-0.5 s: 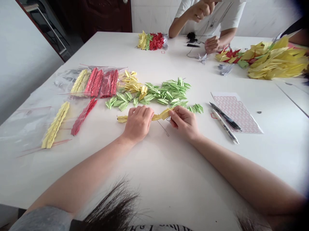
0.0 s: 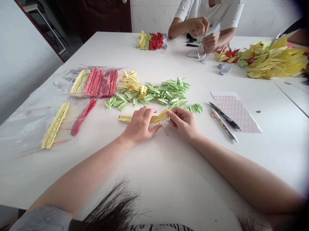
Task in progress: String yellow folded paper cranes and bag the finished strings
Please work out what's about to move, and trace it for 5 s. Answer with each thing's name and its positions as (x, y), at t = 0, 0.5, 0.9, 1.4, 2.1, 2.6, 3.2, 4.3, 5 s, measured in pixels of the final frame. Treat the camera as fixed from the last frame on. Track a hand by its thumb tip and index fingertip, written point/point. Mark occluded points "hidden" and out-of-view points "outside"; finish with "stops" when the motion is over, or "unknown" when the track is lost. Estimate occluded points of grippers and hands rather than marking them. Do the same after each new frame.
string of yellow folded paper cranes: (145, 119) (146, 118) (147, 117) (147, 116) (146, 116) (146, 116) (150, 123) (151, 123) (147, 119)
left hand: (161, 125)/(157, 114) (154, 120)/(153, 117) (151, 118)/(152, 116) (152, 117)/(151, 114) (150, 117)/(150, 114) (150, 116)/(150, 115) (162, 129)/(164, 117) (162, 128)/(159, 123) (161, 122)/(155, 116)
right hand: (167, 111)/(172, 120) (172, 106)/(174, 115) (172, 107)/(174, 115) (171, 107)/(173, 116) (171, 108)/(174, 116) (169, 109)/(170, 116) (168, 112)/(173, 122) (170, 114)/(169, 117) (163, 120)/(164, 116)

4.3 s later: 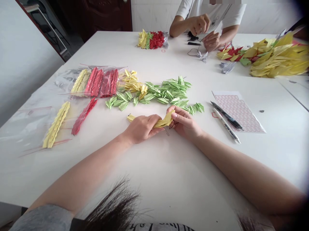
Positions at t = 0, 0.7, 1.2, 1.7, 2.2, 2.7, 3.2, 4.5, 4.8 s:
string of yellow folded paper cranes: (152, 123) (147, 119) (143, 115) (138, 114) (142, 116) (143, 116) (146, 116) (151, 133) (153, 134)
left hand: (163, 128)/(159, 122) (161, 122)/(155, 116) (157, 117)/(154, 111) (155, 113)/(150, 108) (156, 116)/(156, 110) (159, 117)/(155, 111) (158, 119)/(156, 108) (135, 139)/(136, 126) (134, 136)/(135, 130)
right hand: (171, 114)/(170, 116) (163, 120)/(164, 115) (163, 113)/(163, 118) (188, 101)/(188, 101) (162, 116)/(162, 118) (175, 113)/(175, 114) (181, 108)/(179, 110) (184, 136)/(181, 123) (171, 138)/(167, 131)

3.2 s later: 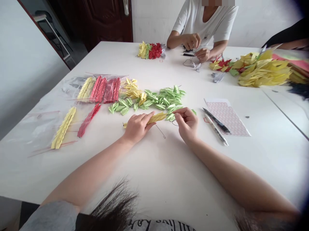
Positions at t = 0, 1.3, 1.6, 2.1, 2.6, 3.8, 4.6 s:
string of yellow folded paper cranes: (145, 121) (149, 136) (151, 136) (151, 136) (151, 138) (149, 131) (147, 131)
left hand: (156, 123)/(154, 113) (135, 141)/(136, 129) (134, 138)/(135, 133) (137, 139)/(137, 130) (142, 138)/(142, 134) (149, 147)/(150, 129) (154, 149)/(156, 132)
right hand: (175, 114)/(174, 115) (178, 138)/(176, 127) (167, 140)/(164, 134) (166, 140)/(164, 131) (158, 140)/(156, 134) (169, 135)/(166, 130) (158, 141)/(157, 124)

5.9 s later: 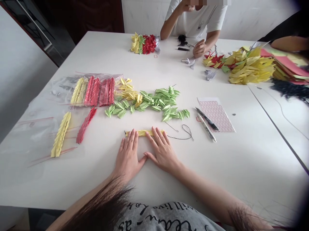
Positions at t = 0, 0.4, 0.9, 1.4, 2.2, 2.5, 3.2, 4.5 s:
left hand: (146, 152)/(138, 132) (146, 150)/(141, 132) (145, 151)/(143, 132) (131, 137)/(134, 128) (135, 135)/(135, 131) (134, 134)/(136, 130) (135, 135)/(136, 130) (140, 135)/(140, 131)
right hand: (144, 153)/(145, 132) (145, 149)/(147, 131) (143, 152)/(144, 132) (152, 139)/(146, 131) (146, 135)/(143, 129) (145, 134)/(143, 131) (153, 134)/(151, 129) (160, 134)/(159, 131)

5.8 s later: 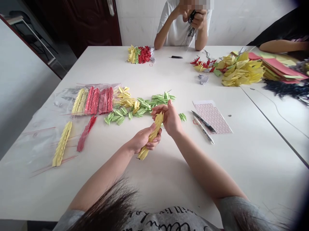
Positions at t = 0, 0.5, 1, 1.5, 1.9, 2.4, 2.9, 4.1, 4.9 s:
string of yellow folded paper cranes: (152, 135) (150, 137) (139, 132) (143, 134) (133, 125) (129, 124) (128, 123) (150, 123) (154, 128)
left hand: (157, 121)/(160, 134) (159, 124)/(156, 134) (145, 122)/(142, 133) (149, 124)/(148, 136) (132, 110)/(135, 114) (125, 110)/(129, 112) (122, 109)/(127, 111) (142, 114)/(152, 127) (159, 125)/(157, 132)
right hand: (172, 98)/(153, 111) (160, 105)/(150, 117) (159, 111)/(161, 119) (161, 112)/(163, 118) (145, 134)/(149, 140) (138, 149)/(143, 153) (137, 148)/(142, 153) (152, 125)/(152, 129) (160, 119)/(162, 121)

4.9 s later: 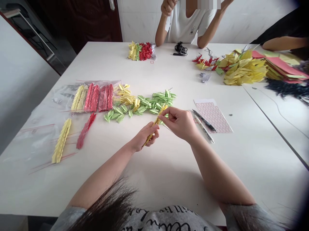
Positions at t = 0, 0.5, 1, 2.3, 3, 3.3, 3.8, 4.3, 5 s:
string of yellow folded paper cranes: (154, 126) (156, 126) (155, 126) (154, 137) (156, 135) (157, 136) (159, 131) (156, 131) (155, 137)
left hand: (159, 123)/(158, 130) (147, 114)/(158, 130) (148, 114)/(159, 130) (150, 116)/(160, 138) (159, 123)/(165, 138) (163, 129)/(167, 137) (161, 130)/(164, 135) (159, 125)/(162, 137) (162, 128)/(165, 138)
right hand: (161, 117)/(162, 119) (160, 116)/(163, 120) (162, 116)/(164, 119) (160, 121)/(156, 124) (164, 115)/(161, 118) (166, 116)/(162, 118) (175, 109)/(171, 107) (169, 112)/(167, 104) (162, 125)/(159, 116)

